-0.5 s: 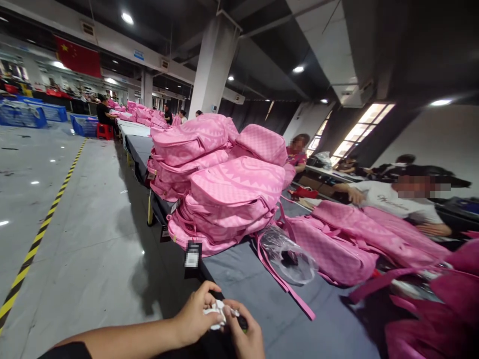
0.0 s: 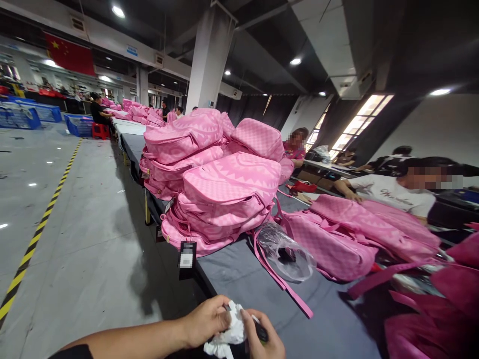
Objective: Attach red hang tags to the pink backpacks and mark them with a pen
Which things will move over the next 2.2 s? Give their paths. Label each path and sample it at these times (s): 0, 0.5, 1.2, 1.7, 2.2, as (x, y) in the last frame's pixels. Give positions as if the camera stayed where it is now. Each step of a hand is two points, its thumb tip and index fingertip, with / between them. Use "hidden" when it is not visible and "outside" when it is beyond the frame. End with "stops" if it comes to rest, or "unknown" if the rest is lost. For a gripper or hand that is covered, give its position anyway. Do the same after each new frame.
white tissue: (228, 329) (250, 314) (269, 316) (289, 330) outside
black and green pen-like tool: (260, 330) (280, 335) (324, 354) outside outside
left hand: (236, 319)/(236, 317) (242, 282)/(235, 287) (255, 277)/(248, 274) (283, 308)/(271, 297) outside
right hand: (245, 310)/(246, 314) (259, 308)/(256, 306) (305, 322)/(296, 327) (330, 342)/(318, 345) outside

